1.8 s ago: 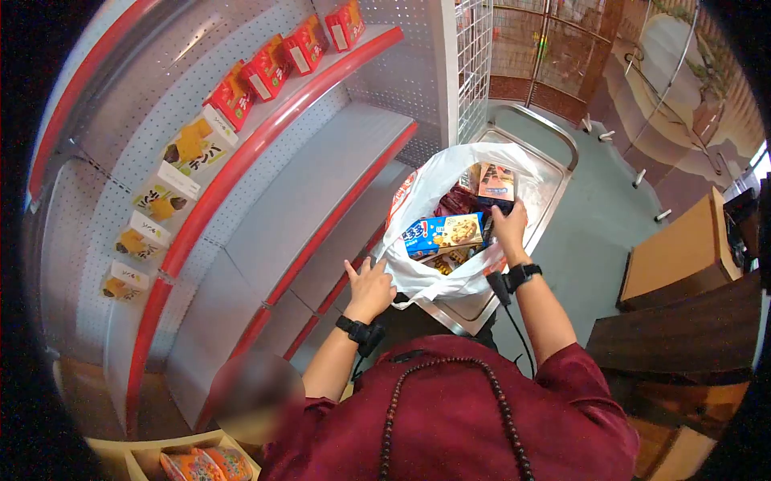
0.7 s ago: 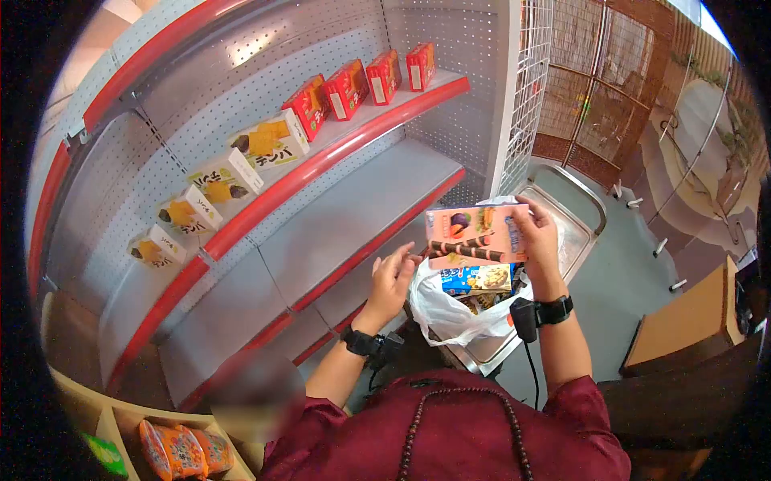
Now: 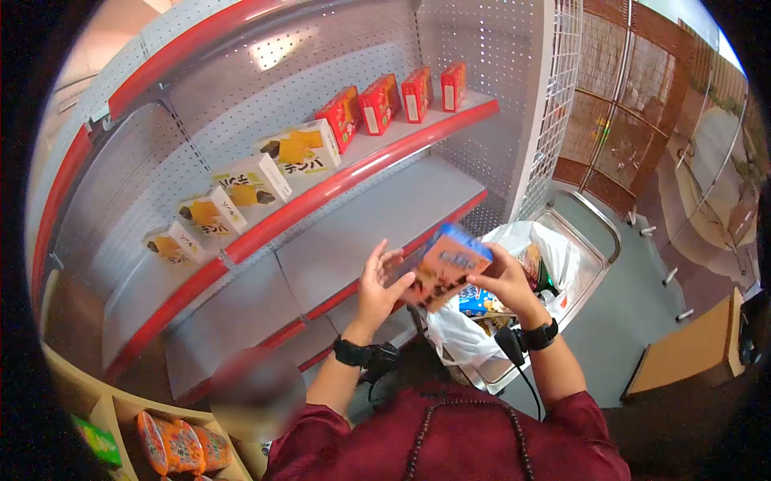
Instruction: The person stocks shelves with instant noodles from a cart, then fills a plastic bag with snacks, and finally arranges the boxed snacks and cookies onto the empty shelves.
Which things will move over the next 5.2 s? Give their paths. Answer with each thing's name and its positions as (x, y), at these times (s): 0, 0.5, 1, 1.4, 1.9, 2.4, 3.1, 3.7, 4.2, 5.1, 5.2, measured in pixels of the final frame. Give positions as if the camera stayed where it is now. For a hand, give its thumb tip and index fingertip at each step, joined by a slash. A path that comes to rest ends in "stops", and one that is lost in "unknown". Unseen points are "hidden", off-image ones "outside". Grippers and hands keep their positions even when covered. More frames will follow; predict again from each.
pink wafer roll box: (445, 268) (359, 152) (288, 76) (296, 96) stops
blue cookie box: (482, 302) (482, 302) (482, 302) (482, 302) (482, 302) (482, 302) (494, 297) (487, 312) (496, 308) (358, 298) (346, 303)
left hand: (410, 273)/(391, 242) (326, 145)/(322, 119) (264, 65)/(259, 51) (281, 92)/(277, 82) (283, 99)/(280, 88) (306, 74)/(300, 58) (465, 325)/(460, 326) (457, 329)/(458, 294) (455, 330)/(452, 307) (317, 310)/(323, 309) (306, 316)/(312, 314)
right hand: (469, 281)/(470, 249) (473, 293)/(467, 265) (487, 305)/(483, 289) (492, 306)/(489, 292) (496, 306)/(492, 291) (500, 302)/(498, 290) (507, 309)/(522, 291) (507, 329)/(522, 307) (520, 316)/(531, 300) (506, 301)/(513, 292) (502, 309)/(510, 300)

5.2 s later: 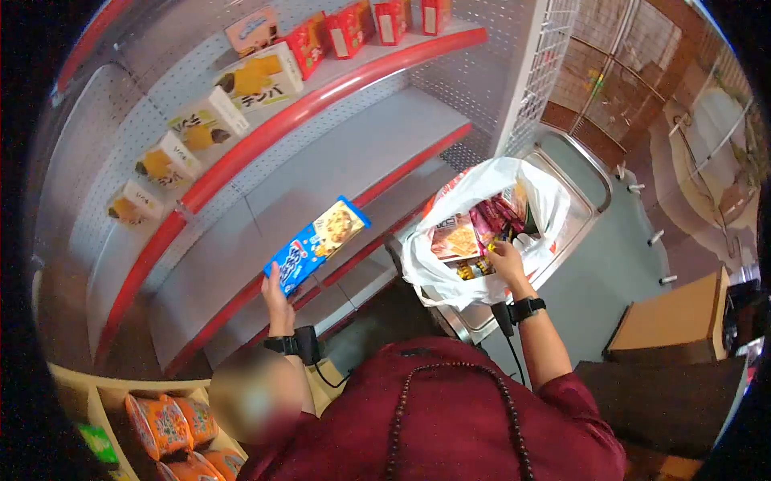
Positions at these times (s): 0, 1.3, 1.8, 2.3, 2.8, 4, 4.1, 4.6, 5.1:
blue cookie box: (317, 245) (347, 238) (353, 240) (352, 242) (359, 237) (463, 257) (453, 264) stops
brown Snickers packs: hidden (514, 252) (514, 252) (498, 256) (510, 251) (490, 220) (468, 236) (414, 242) (373, 232)
left hand: (273, 263)/(280, 261) (298, 253)/(305, 250) (303, 255)/(309, 253) (301, 256)/(307, 254) (305, 251)/(311, 250) (434, 258)/(418, 246) (426, 249)/(418, 243) (390, 275)/(407, 251) (364, 273)/(373, 244)
right hand: (487, 251)/(494, 242) (522, 270)/(533, 236) (527, 253)/(542, 244) (504, 251)/(511, 240) (520, 261)/(541, 245) (501, 248)/(509, 241) (485, 254)/(491, 253) (428, 280)/(433, 278) (417, 263)/(405, 257)

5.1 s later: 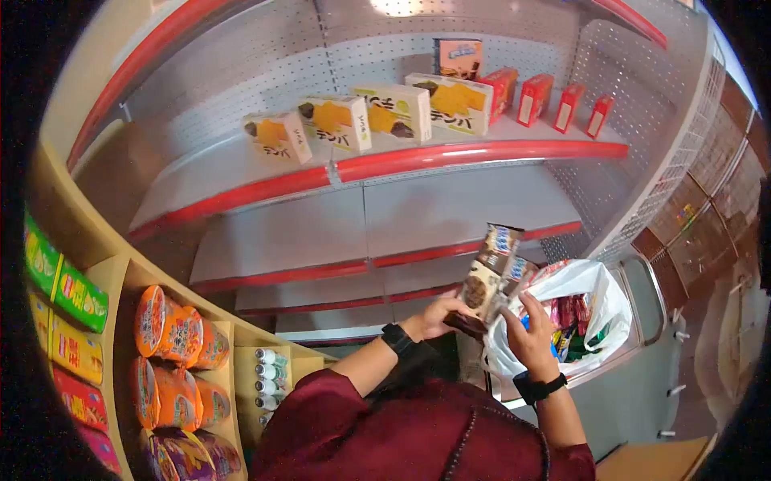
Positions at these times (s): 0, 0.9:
brown Snickers packs: (489, 280) (406, 214)
left hand: (467, 310)/(483, 290) (405, 218)/(407, 222)
right hand: (513, 322)/(508, 313) (552, 344)/(554, 330)

